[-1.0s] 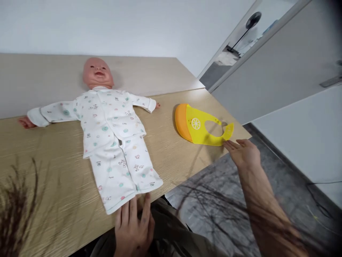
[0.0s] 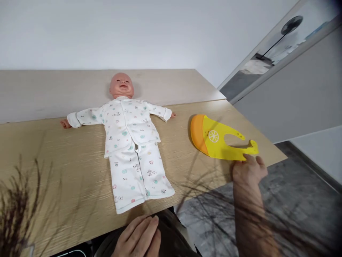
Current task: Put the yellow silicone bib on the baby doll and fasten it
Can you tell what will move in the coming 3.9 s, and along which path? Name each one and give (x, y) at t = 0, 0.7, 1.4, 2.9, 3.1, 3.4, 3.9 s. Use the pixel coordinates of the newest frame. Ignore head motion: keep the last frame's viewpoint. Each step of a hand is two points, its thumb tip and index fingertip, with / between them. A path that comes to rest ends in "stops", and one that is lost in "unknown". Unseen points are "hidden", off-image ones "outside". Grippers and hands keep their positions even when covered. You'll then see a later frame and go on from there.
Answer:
yellow silicone bib: (218, 140) (218, 105) (146, 84) (126, 107) (125, 107) (126, 107) (125, 111)
right hand: (241, 155)/(258, 155) (256, 62)/(247, 64) (159, 17)/outside (143, 68)/(143, 75) (145, 69)/(144, 73) (145, 72)/(146, 70) (138, 84)/(138, 88)

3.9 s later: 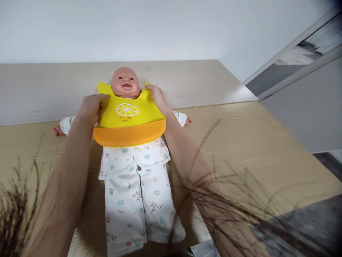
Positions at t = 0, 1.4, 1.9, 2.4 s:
left hand: (110, 98)/(108, 95) (106, 95)/(109, 93) (99, 92)/(109, 88) (98, 91)/(110, 88)

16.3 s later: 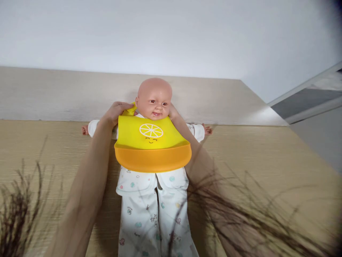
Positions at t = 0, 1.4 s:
left hand: (135, 106)/(134, 111) (130, 100)/(127, 105)

